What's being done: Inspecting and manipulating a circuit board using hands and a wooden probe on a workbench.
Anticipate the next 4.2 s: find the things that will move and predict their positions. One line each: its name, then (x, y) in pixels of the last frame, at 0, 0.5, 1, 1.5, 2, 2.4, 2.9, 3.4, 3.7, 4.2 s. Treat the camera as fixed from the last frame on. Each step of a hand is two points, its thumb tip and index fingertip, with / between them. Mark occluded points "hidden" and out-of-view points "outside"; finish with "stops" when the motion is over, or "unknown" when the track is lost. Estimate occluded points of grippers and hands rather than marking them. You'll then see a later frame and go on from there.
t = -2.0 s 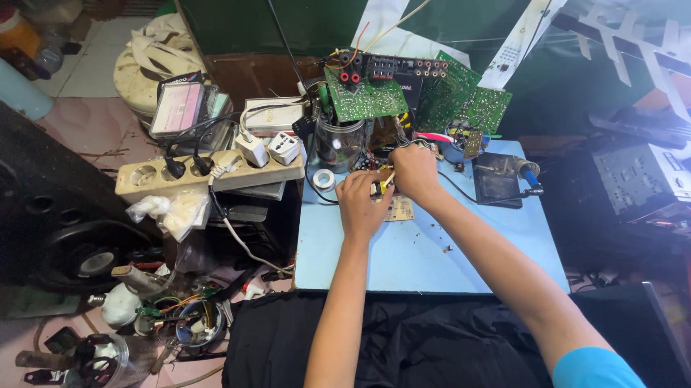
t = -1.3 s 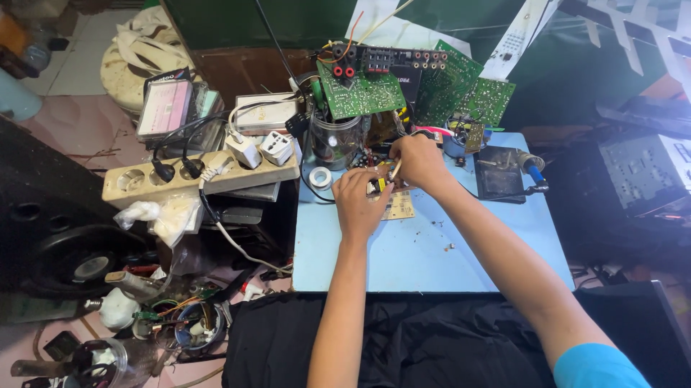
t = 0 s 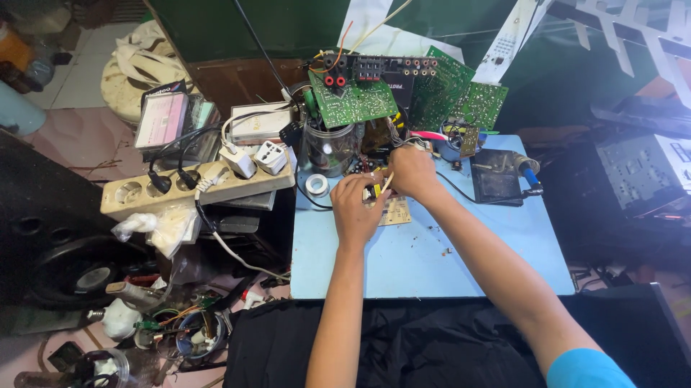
brown circuit board with yellow transformer: (381, 184) (381, 184) (383, 184) (381, 186) (388, 182) (392, 176) (395, 171) stops
wooden probe stick: (388, 182) (390, 178) (385, 174) (360, 176) (398, 185) (430, 203) (434, 201) stops
left hand: (389, 192)/(376, 185) (391, 195)/(376, 186) (392, 191)/(377, 184) (385, 194)/(379, 183) (394, 191)/(380, 184) (393, 185)/(376, 177) (391, 180)/(376, 172) (390, 175)/(376, 173) stops
right hand: (392, 167)/(393, 170) (395, 171)/(392, 174) (387, 167)/(386, 165) (377, 173)/(372, 165) (395, 168)/(396, 164) (412, 167)/(408, 167) (418, 168)/(414, 165) stops

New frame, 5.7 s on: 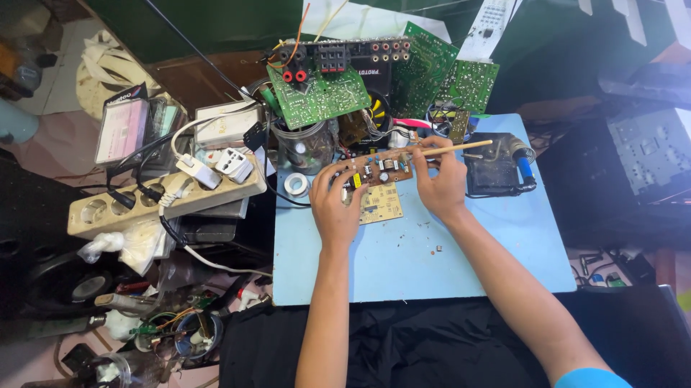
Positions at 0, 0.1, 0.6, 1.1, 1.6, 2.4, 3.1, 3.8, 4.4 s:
wooden probe stick: (453, 148) (448, 151) (422, 201) (422, 193) (419, 183) (449, 186) (444, 181) (427, 202) (411, 214)
left hand: (367, 183)/(355, 172) (367, 183)/(354, 173) (367, 184)/(354, 173) (367, 184)/(355, 173) (367, 184)/(355, 174) (367, 185)/(353, 174) (366, 188)/(353, 175) (348, 190)/(335, 173) (325, 179)/(299, 176)
right hand: (418, 151)/(423, 145) (417, 152)/(418, 149) (402, 166)/(402, 159) (406, 167)/(406, 158) (405, 161)/(405, 156) (403, 165)/(421, 156) (403, 159)/(412, 159) (394, 168)/(388, 165) (383, 180)/(382, 178)

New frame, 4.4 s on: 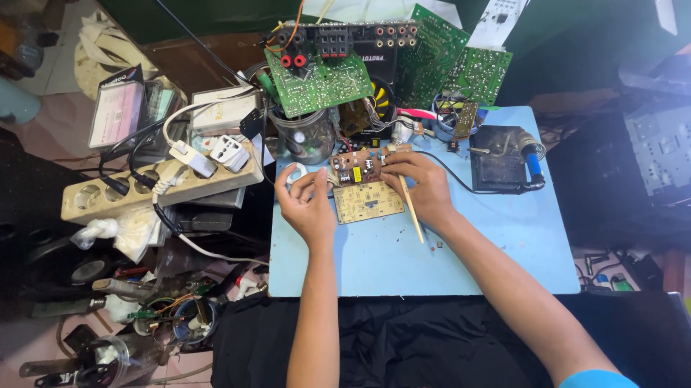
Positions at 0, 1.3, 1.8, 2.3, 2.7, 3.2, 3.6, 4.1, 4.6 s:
left hand: (323, 170)/(297, 166) (354, 174)/(343, 175) (347, 174)/(345, 168) (348, 168)/(341, 162) (347, 181)/(344, 162) (347, 180)/(349, 162) (348, 183)/(351, 166) (351, 187)/(352, 163) (357, 180)/(342, 162)

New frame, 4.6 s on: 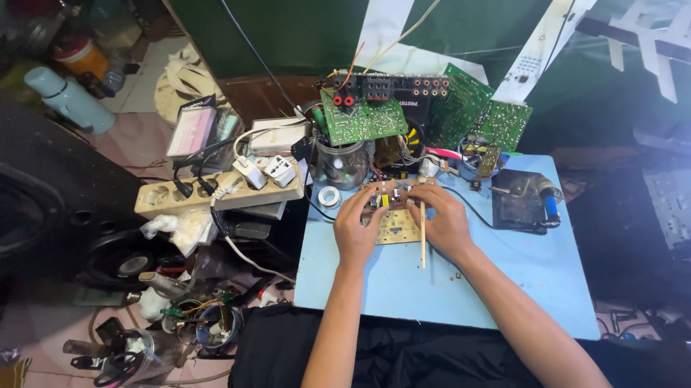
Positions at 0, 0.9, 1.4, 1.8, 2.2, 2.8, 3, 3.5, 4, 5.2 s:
small white-tipped part: hidden (361, 195) (362, 196) (347, 194) (348, 198) stops
left hand: (385, 206)/(374, 188) (367, 201)/(361, 194) (369, 198)/(365, 194) (354, 198)/(348, 192) (354, 200)/(351, 197) (359, 205)/(356, 193) (357, 206)/(355, 194) (359, 201)/(356, 194) (363, 200)/(356, 195) (356, 201)/(355, 197)

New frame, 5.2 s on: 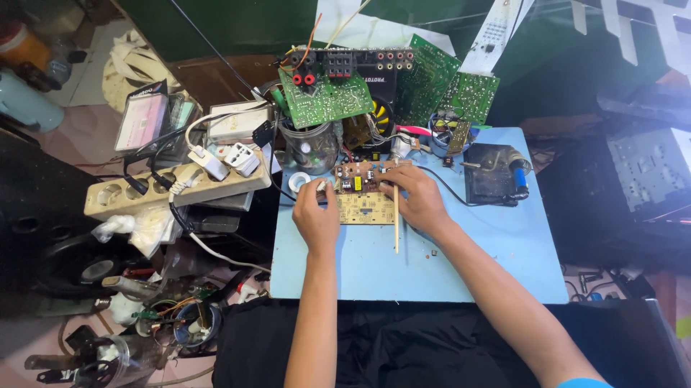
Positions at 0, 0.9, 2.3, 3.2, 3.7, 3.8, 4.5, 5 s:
wooden probe stick: (396, 218) (400, 214) (399, 214) (415, 220) (449, 174) (445, 167) (433, 177) (441, 175)
left hand: (327, 185)/(326, 181) (328, 181)/(328, 185) (334, 180)/(321, 174) (346, 184)/(349, 181) (341, 185)/(345, 179) (355, 186)/(356, 177) (362, 188)/(353, 166) (365, 189)/(353, 170)
right hand: (379, 184)/(379, 176) (386, 177)/(390, 170) (379, 187)/(390, 170) (390, 181)/(396, 158) (398, 170)/(408, 165) (400, 170)/(406, 167) (397, 174)/(408, 162) (403, 170)/(411, 162)

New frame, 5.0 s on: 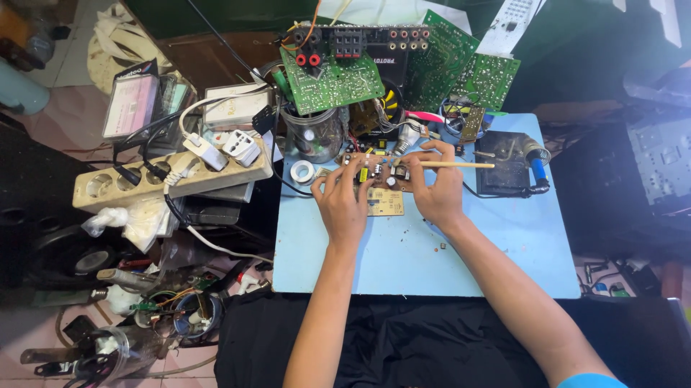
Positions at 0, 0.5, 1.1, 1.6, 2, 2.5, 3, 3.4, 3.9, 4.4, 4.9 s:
right hand: (414, 159)/(423, 151) (417, 157)/(422, 151) (417, 160)/(420, 156) (410, 163)/(411, 159) (414, 159)/(417, 157) (420, 157)/(419, 154) (420, 156)/(422, 152) (417, 153)/(420, 150) (414, 157)/(414, 155) stops

